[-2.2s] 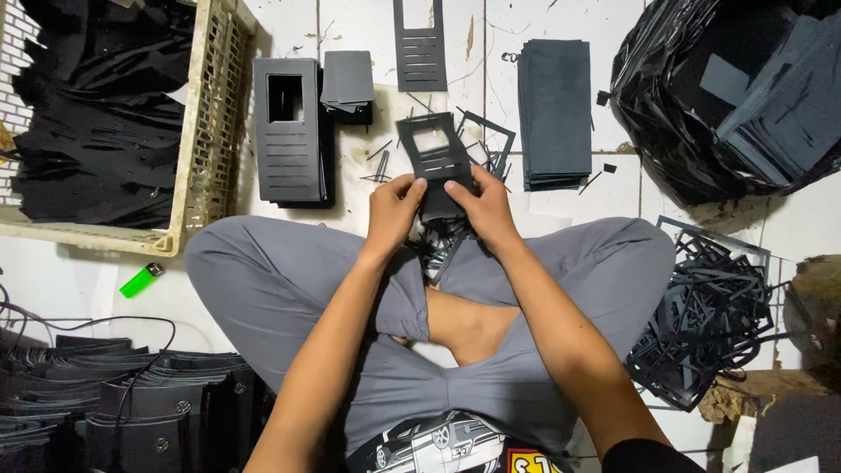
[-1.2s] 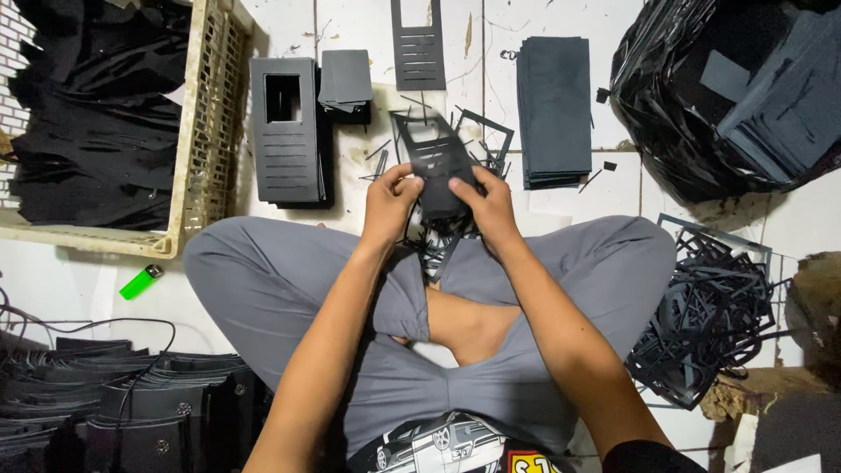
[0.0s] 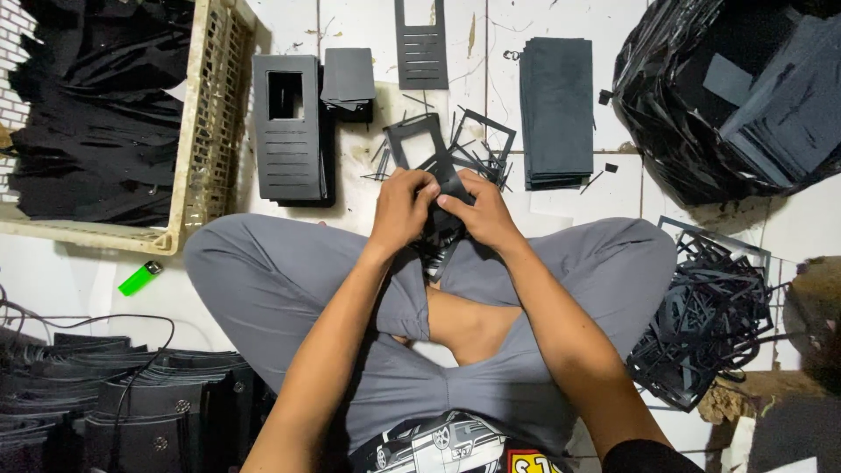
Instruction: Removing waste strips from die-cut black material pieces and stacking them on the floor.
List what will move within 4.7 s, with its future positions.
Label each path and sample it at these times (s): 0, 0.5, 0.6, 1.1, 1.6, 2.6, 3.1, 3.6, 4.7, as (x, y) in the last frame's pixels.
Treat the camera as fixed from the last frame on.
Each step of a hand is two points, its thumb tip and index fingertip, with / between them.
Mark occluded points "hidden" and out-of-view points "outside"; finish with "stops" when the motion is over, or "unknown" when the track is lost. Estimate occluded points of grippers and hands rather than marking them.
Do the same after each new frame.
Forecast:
black slotted panel with window: (432, 173) (431, 177) (434, 175) (434, 170) (432, 162) (432, 156) (431, 159) (437, 159) (433, 165)
left hand: (436, 189)/(435, 193) (431, 187)/(435, 193) (429, 187)/(433, 191) (434, 184)/(430, 176) (438, 187)/(433, 191) (419, 184)/(423, 183) (411, 179)/(419, 184) (416, 174)/(418, 170) (436, 182)/(433, 186)
right hand: (438, 199)/(441, 201) (438, 205)/(442, 204) (446, 195)/(450, 195) (440, 196)/(437, 196) (445, 184)/(441, 185) (440, 187)/(442, 185) (442, 188)/(443, 194) (467, 173)/(460, 164) (435, 199)/(436, 195)

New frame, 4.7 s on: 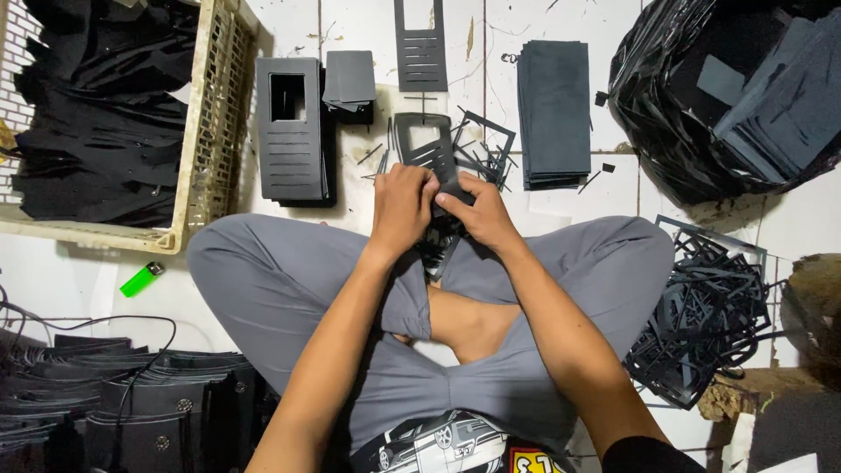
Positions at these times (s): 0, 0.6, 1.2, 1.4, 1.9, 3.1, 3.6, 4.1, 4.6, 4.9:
left hand: (438, 183)/(434, 186) (435, 194)/(440, 201) (438, 198)/(438, 206) (438, 198)/(437, 208) (436, 197)/(438, 204) (434, 197)/(437, 202) (433, 185)/(436, 187) (445, 183)/(439, 180) (424, 172)/(423, 166) (406, 165)/(416, 173)
right hand: (437, 199)/(438, 195) (440, 210)/(440, 209) (437, 213)/(444, 212) (440, 212)/(443, 214) (441, 212)/(444, 210) (438, 213)/(437, 211) (446, 198)/(447, 201) (447, 191)/(445, 192) (454, 186)/(452, 187) (450, 188)/(452, 182)

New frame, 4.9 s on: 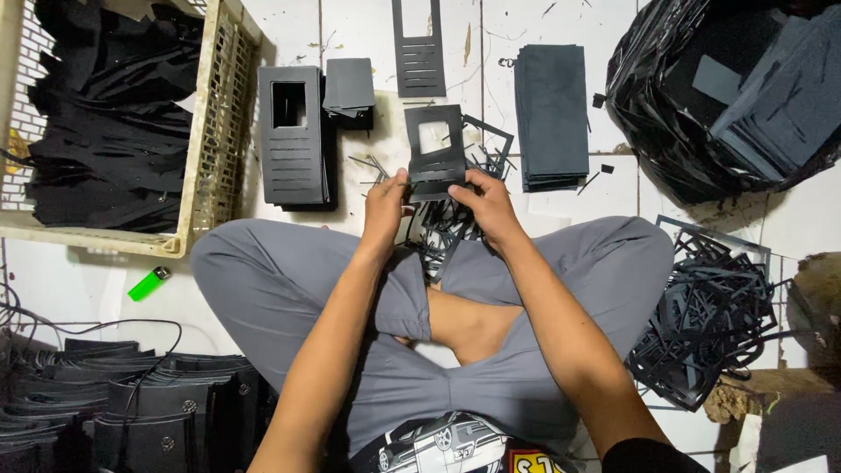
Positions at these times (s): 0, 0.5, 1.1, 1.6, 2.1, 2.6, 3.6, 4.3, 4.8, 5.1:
black slotted panel with window: (436, 160) (439, 163) (438, 165) (440, 161) (440, 167) (442, 174) (451, 184) (447, 211) (446, 217) (443, 220)
left hand: (405, 171)/(415, 180) (422, 182)/(427, 183) (414, 179)/(421, 186) (413, 179)/(420, 178) (427, 200)/(425, 175) (440, 197)/(443, 183) (446, 196)/(448, 200) (423, 168)/(438, 178) (437, 169)/(435, 165) (439, 170)/(438, 173)
right hand: (448, 193)/(450, 187) (430, 192)/(425, 183) (436, 194)/(436, 196) (464, 178)/(459, 178) (447, 211)/(441, 182) (448, 206)/(437, 191) (464, 190)/(463, 171) (474, 168)/(467, 164) (472, 165)/(467, 167) (461, 169)/(461, 166)

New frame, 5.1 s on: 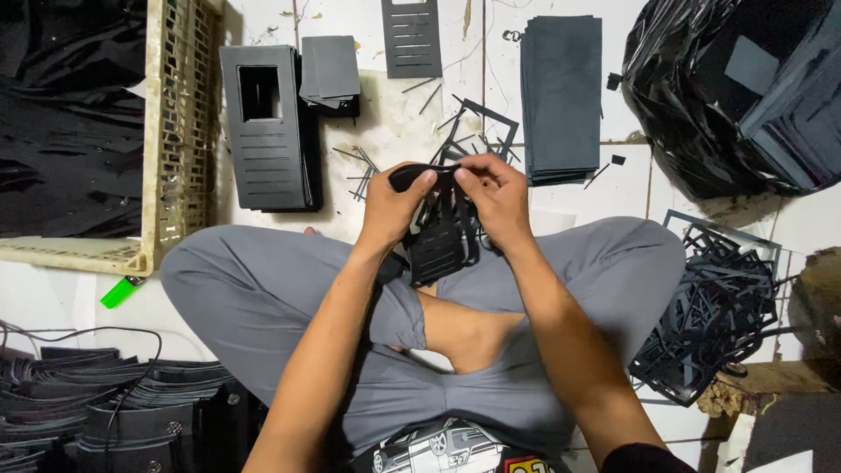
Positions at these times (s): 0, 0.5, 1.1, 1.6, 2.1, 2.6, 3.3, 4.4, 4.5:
black slotted panel with window: (439, 229) (438, 231) (440, 229) (436, 227) (440, 221) (458, 207) (422, 156) (416, 160) (415, 162)
thin black border strip: hidden hidden (424, 179) (420, 175) (403, 175) (403, 150) stops
left hand: (434, 175)/(433, 177) (436, 181)/(437, 197) (428, 174)/(448, 179) (416, 170)/(432, 186) (386, 161)/(424, 181) (440, 194)/(447, 178) (391, 163)/(407, 148) (390, 167)/(400, 160) (387, 169)/(396, 160)
right hand: (458, 174)/(458, 168) (456, 180)/(448, 181) (465, 168)/(475, 152) (449, 188)/(452, 191) (465, 182)/(466, 190) (521, 160)/(516, 162) (451, 182)/(435, 194) (417, 228)/(428, 237) (417, 232)/(428, 238)

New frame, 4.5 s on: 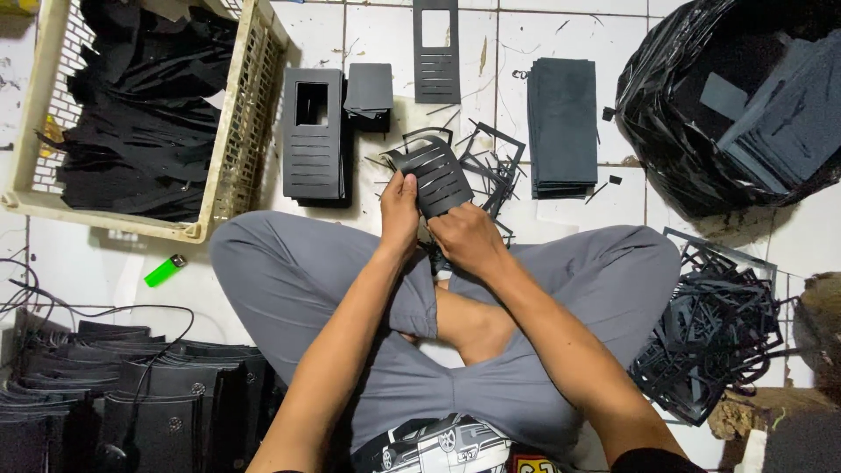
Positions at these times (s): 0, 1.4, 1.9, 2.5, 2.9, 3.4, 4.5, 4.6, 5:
black slotted panel with window: (431, 172) (303, 127) (304, 136) (324, 148) stops
bunch of black waste strips: (488, 181) (488, 181) (488, 181) (488, 181) (475, 178) (476, 193) (816, 367) (778, 373) (807, 356)
left hand: (406, 173)/(414, 167) (264, 150)/(263, 134) (265, 151)/(265, 145) (328, 167)/(336, 161) (474, 224)/(467, 206) (460, 207)/(451, 186) (775, 388)/(797, 367) (752, 364)/(758, 355) (753, 357)/(773, 350)
right hand: (431, 226)/(440, 232) (328, 148)/(340, 118) (332, 150)/(334, 130) (488, 214)/(489, 201) (470, 201)/(484, 196) (492, 197)/(491, 197) (813, 390)/(827, 369) (793, 397)/(810, 389) (776, 385)/(785, 379)

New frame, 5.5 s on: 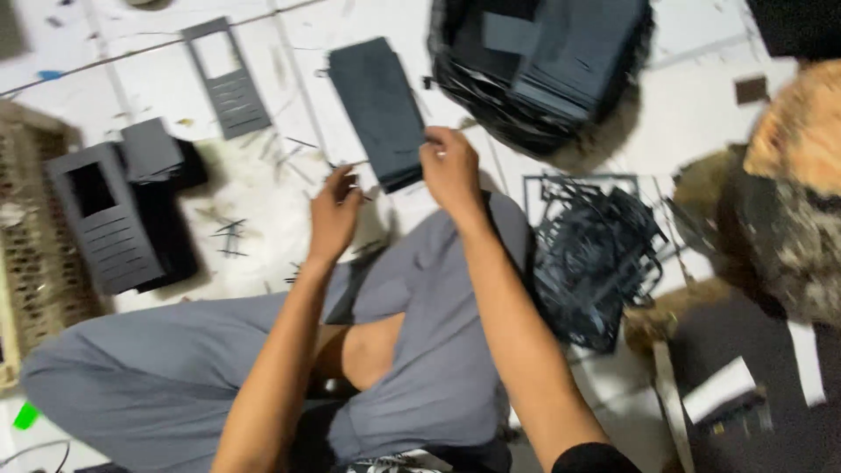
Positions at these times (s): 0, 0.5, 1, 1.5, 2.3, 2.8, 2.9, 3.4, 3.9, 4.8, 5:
dark die-cut sheet: (378, 110) (382, 122) (384, 119) (360, 175) (275, 230) (317, 228) (323, 238) (320, 236) (326, 247) (327, 239) (331, 247)
small black rectangular cutout: hidden hidden hidden hidden hidden (277, 217) (287, 212) (292, 211) (301, 211) (307, 177) (253, 196)
left hand: (355, 194)/(350, 166) (386, 200)/(371, 172) (382, 196)/(366, 168) (300, 267)/(284, 229) (229, 231)/(248, 247) (249, 222)/(263, 220) (273, 231)/(291, 232) (284, 230)/(293, 221) (287, 236)/(295, 225) (306, 227)/(293, 204) (301, 222)/(292, 211)
right hand: (427, 148)/(425, 134) (420, 145)/(421, 140) (420, 148)/(429, 137) (362, 209)/(358, 187) (286, 264)/(254, 216) (291, 234)/(298, 185) (296, 230)/(312, 171) (283, 247)/(289, 193) (300, 221)/(307, 212) (315, 187)/(318, 171) (268, 203)/(268, 174)

